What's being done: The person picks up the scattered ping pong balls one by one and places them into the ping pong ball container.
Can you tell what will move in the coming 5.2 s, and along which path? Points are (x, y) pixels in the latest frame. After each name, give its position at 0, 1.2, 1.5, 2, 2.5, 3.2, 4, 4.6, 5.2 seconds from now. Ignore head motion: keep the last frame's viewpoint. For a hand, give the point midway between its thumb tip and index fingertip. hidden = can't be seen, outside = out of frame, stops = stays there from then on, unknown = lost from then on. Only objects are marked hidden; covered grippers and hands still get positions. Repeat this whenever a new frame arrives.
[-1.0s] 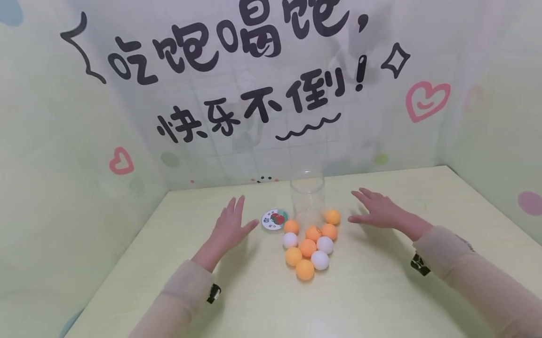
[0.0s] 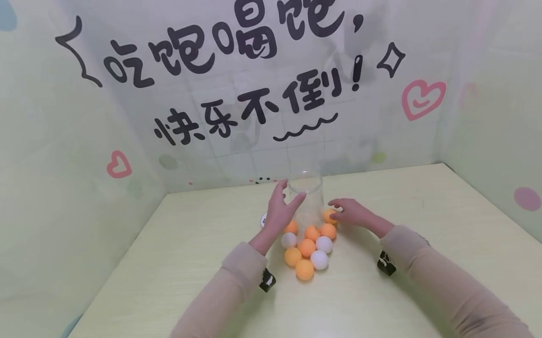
yellow-orange ping pong ball: (330, 216) (333, 210) (333, 198) (330, 174) (314, 169) (304, 180) (299, 213) stops
right hand: (321, 210) (325, 208) (326, 196) (322, 172) (307, 168) (298, 178) (309, 177) (322, 213) (317, 233)

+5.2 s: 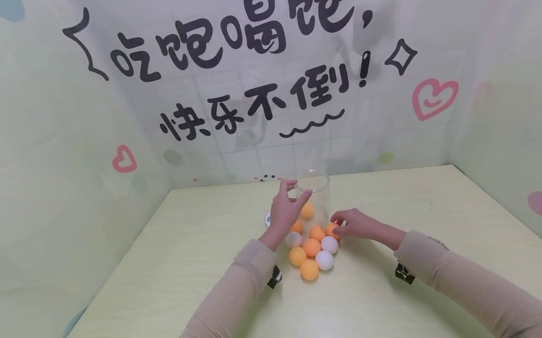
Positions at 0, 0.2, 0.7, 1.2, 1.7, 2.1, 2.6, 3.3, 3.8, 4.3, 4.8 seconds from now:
orange ping pong ball: (333, 230) (333, 230) (333, 229) (335, 223) (344, 204) (346, 185) (336, 170) (315, 183) (313, 214) stops
white ping pong ball: (329, 245) (329, 245) (329, 245) (329, 245) (329, 245) (329, 245) (329, 245) (329, 245) (329, 245) (329, 245) (331, 232)
right hand: (324, 229) (324, 229) (324, 227) (326, 220) (335, 203) (338, 184) (327, 170) (309, 173) (316, 172) (321, 217) (321, 230)

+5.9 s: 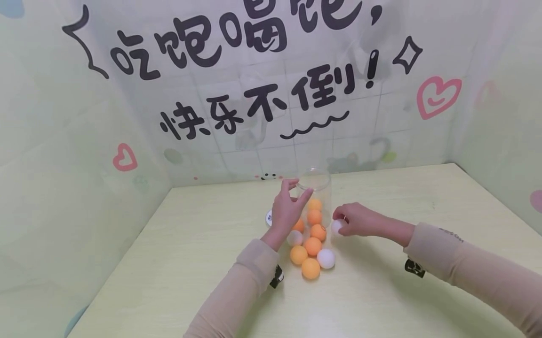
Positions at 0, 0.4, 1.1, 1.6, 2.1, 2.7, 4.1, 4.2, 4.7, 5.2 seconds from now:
white ping pong ball: (338, 226) (341, 208) (341, 181) (332, 173) (323, 172) (321, 215) stops
right hand: (330, 225) (331, 208) (332, 181) (323, 174) (313, 174) (308, 181) (307, 265) (306, 269) (308, 273) (312, 263)

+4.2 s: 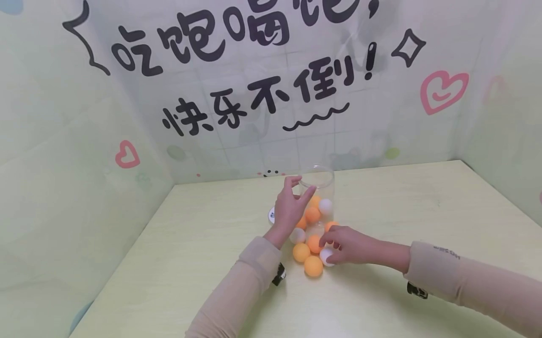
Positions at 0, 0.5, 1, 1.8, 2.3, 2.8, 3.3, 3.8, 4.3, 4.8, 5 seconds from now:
white ping pong ball: (328, 256) (328, 257) (331, 248) (331, 204) (329, 185) (327, 169) (325, 163) (315, 195) stops
right hand: (317, 254) (319, 257) (323, 247) (325, 201) (323, 184) (319, 169) (316, 162) (321, 164) (326, 204) (322, 227) (322, 227)

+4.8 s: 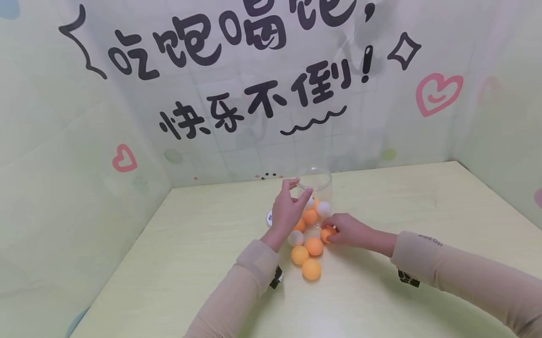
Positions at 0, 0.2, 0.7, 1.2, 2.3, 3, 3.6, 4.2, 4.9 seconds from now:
orange ping pong ball: (328, 235) (329, 234) (332, 225) (337, 210) (335, 178) (323, 170) (318, 178) (316, 205) (316, 205)
right hand: (318, 234) (318, 234) (322, 223) (327, 211) (326, 177) (314, 168) (309, 167) (315, 173) (304, 247)

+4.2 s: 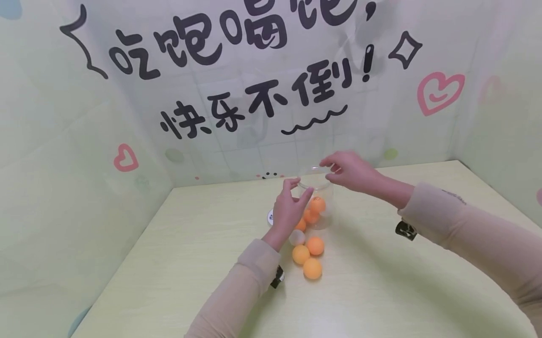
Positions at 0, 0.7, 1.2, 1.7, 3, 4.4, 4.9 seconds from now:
orange ping pong ball: (315, 246) (316, 245) (318, 245) (322, 235) (322, 175) (322, 191) (322, 191)
right hand: (316, 172) (305, 247) (307, 246) (311, 236) (313, 174) (317, 168) (320, 202)

